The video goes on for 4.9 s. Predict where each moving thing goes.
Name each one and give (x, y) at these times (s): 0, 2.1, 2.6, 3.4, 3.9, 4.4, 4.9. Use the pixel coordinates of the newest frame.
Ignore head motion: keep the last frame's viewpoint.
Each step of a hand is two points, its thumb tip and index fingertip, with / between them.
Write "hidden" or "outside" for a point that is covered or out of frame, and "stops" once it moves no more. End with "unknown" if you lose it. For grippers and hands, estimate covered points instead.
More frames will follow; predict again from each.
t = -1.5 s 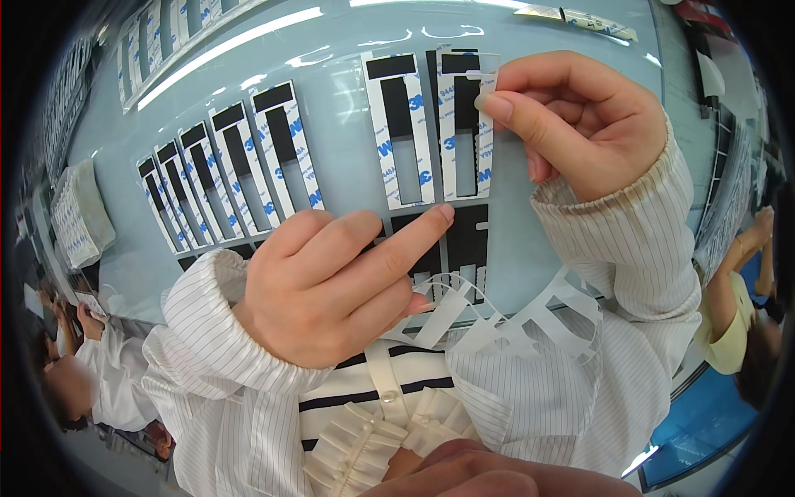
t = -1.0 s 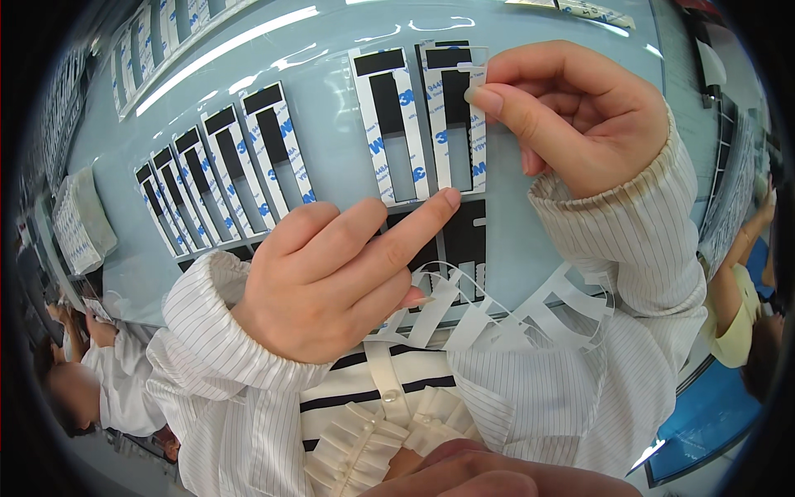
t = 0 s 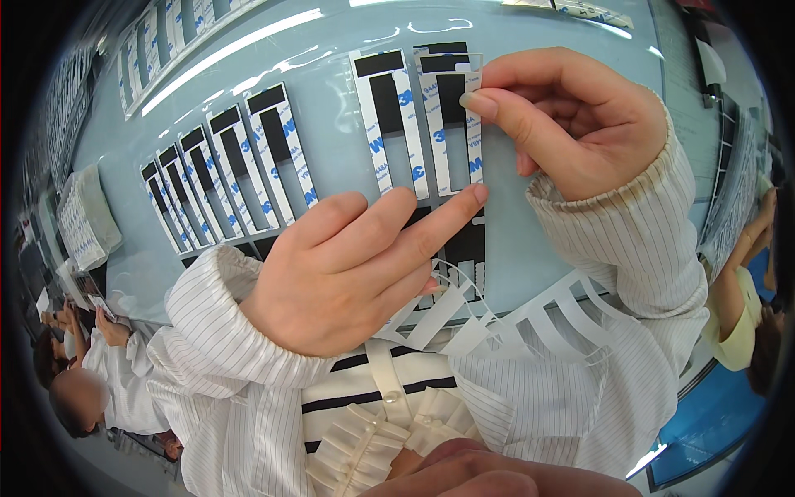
translucent slotted backing strip: (499, 321) (495, 321) (491, 322) (492, 319) (493, 325) (481, 348) (375, 359)
left hand: (417, 276)/(369, 282) (398, 285)/(367, 283) (407, 278)/(374, 275) (409, 280)/(384, 273) (413, 280)/(396, 263) (384, 329)/(358, 318) (325, 345)/(319, 344)
right hand: (480, 106)/(473, 80) (488, 92)/(479, 78) (509, 117)/(485, 70) (485, 142)/(466, 53) (464, 211)/(434, 94) (514, 348)/(493, 230) (425, 422)/(387, 377)

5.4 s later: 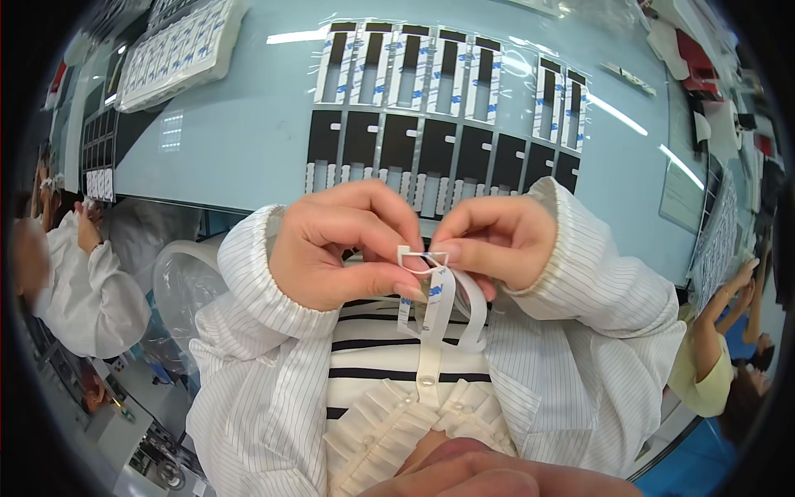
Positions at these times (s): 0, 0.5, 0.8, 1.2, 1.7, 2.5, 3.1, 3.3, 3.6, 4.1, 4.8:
white 3M adhesive frame: (422, 293) (349, 256) (348, 219) (376, 118) (341, 160) (343, 162) (341, 162) (337, 161) (333, 164) (334, 165) (325, 164)
translucent slotted backing strip: (462, 304) (381, 271) (351, 245) (306, 233) (314, 284) (317, 284) (316, 282) (314, 284) (310, 282) stops
left hand: (406, 280)/(412, 266) (337, 256)/(324, 240) (324, 249)/(316, 223) (270, 258)/(265, 226) (309, 263)/(299, 248) (311, 258)/(303, 250) (308, 258)/(295, 247) (305, 256)/(293, 249) (301, 257)/(289, 248) (300, 261)/(288, 249) (294, 266)/(284, 248)
right hand: (440, 251)/(432, 257) (386, 244)/(366, 225) (381, 220)/(367, 204) (401, 97)/(396, 76) (357, 150)/(359, 144) (360, 154)/(362, 142) (357, 152)/(361, 141) (355, 152)/(357, 143) (352, 159)/(355, 148) (353, 156)/(355, 144) (343, 154)/(346, 143)

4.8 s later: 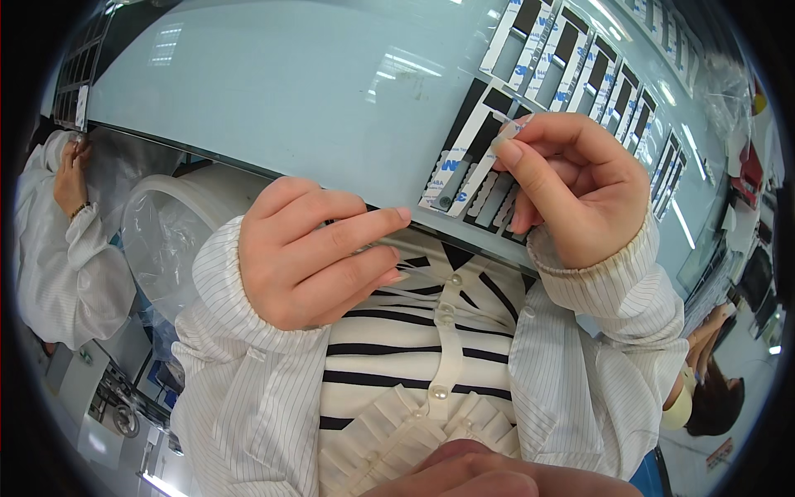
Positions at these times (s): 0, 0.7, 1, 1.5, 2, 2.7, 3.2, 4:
white 3M adhesive frame: (470, 153) (488, 154) (491, 154) (486, 156) (481, 158) (477, 158) (476, 154) (475, 152)
translucent slotted backing strip: (404, 296) (413, 294) (415, 294) (417, 296) (419, 298) (429, 298) (439, 300) (441, 301)
left hand: (377, 266)/(380, 249) (403, 253)/(385, 242) (405, 249)/(387, 239) (416, 246)/(385, 241) (420, 252)/(394, 245) (418, 255)/(409, 247) (432, 249)/(419, 249) (429, 259)/(421, 255)

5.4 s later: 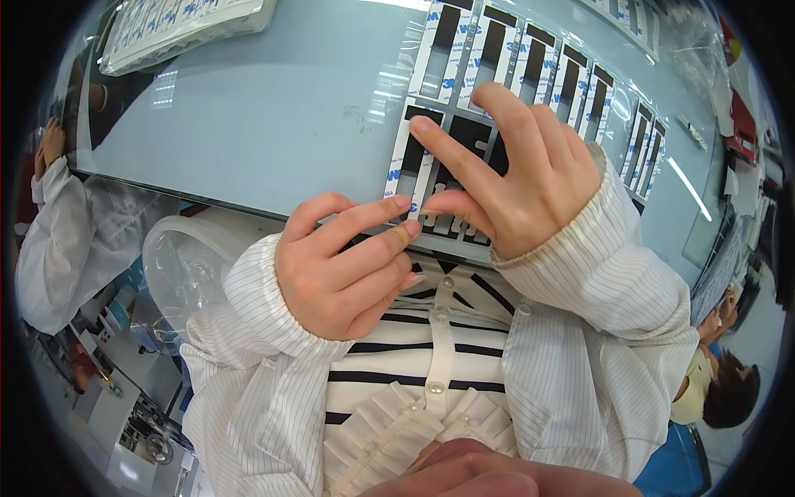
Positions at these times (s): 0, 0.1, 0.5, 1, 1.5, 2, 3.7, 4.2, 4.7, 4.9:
white 3M adhesive frame: hidden hidden hidden hidden hidden hidden hidden (467, 233) (496, 282) (478, 278)
translucent slotted backing strip: (429, 298) (429, 298) (425, 297) (400, 270) (544, 296) (600, 323) hidden hidden hidden hidden
backing strip with 3M adhesive frames: hidden hidden hidden hidden (656, 13) outside (547, 267) (373, 237) (363, 254) (373, 261)
left hand: (398, 269)/(392, 262) (396, 267)/(392, 260) (384, 266)/(381, 263) (380, 283)/(381, 280) (515, 238)/(550, 199) outside (342, 251)/(349, 216) (415, 238)/(390, 213) (434, 292)/(421, 255) (432, 313)/(416, 269)
right hand: (439, 203)/(429, 124) (428, 196)/(409, 116) (461, 195)/(459, 115) (436, 306)/(416, 216) (612, 319)/(597, 314) (632, 332)/(634, 326) (534, 230)/(546, 154) (479, 222)/(474, 201) (454, 236)/(441, 242) (462, 226)/(446, 228)

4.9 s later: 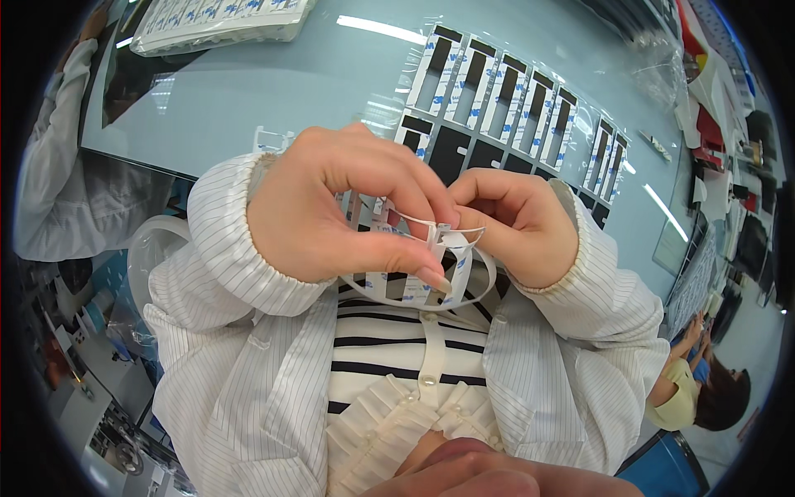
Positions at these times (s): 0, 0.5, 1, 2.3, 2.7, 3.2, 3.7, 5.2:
white 3M adhesive frame: (460, 261) (455, 246) (481, 238) (454, 185) stops
backing strip with 3M adhesive frames: (376, 230) (382, 236) (375, 208) (388, 252) (392, 251) stops
left hand: (420, 290)/(408, 248) (420, 268)/(411, 226) (389, 160)/(349, 156) (379, 269)/(360, 263) (378, 268)/(353, 265) (376, 269)/(355, 265) (388, 269)/(356, 269) (380, 268)/(351, 264)
right hand: (445, 220)/(431, 223) (469, 259)/(469, 223) (486, 279)/(475, 273) (479, 175)/(478, 158) stops

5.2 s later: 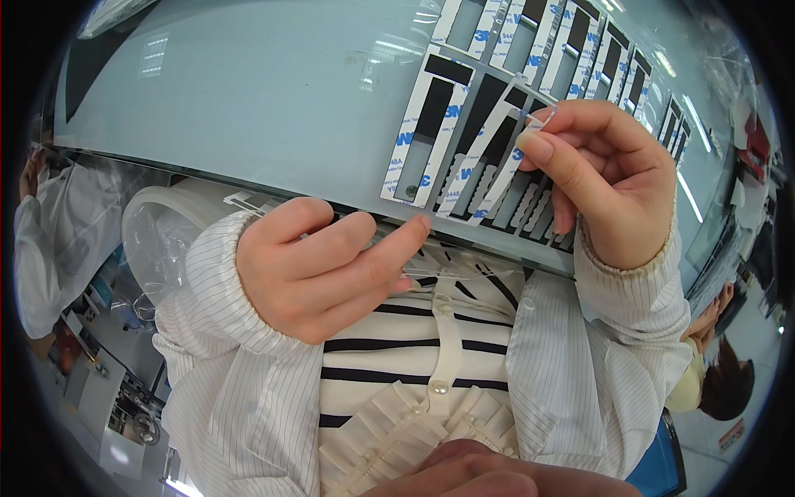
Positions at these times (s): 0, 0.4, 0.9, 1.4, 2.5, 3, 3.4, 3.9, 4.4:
white 3M adhesive frame: (494, 154) (488, 148) (488, 154) (487, 151) (485, 149) (477, 152) (494, 143) (481, 148) (478, 153)
backing strip with 3M adhesive frames: (416, 262) (412, 259) hidden hidden (413, 261) (415, 265) (432, 254) (436, 264) (441, 265)

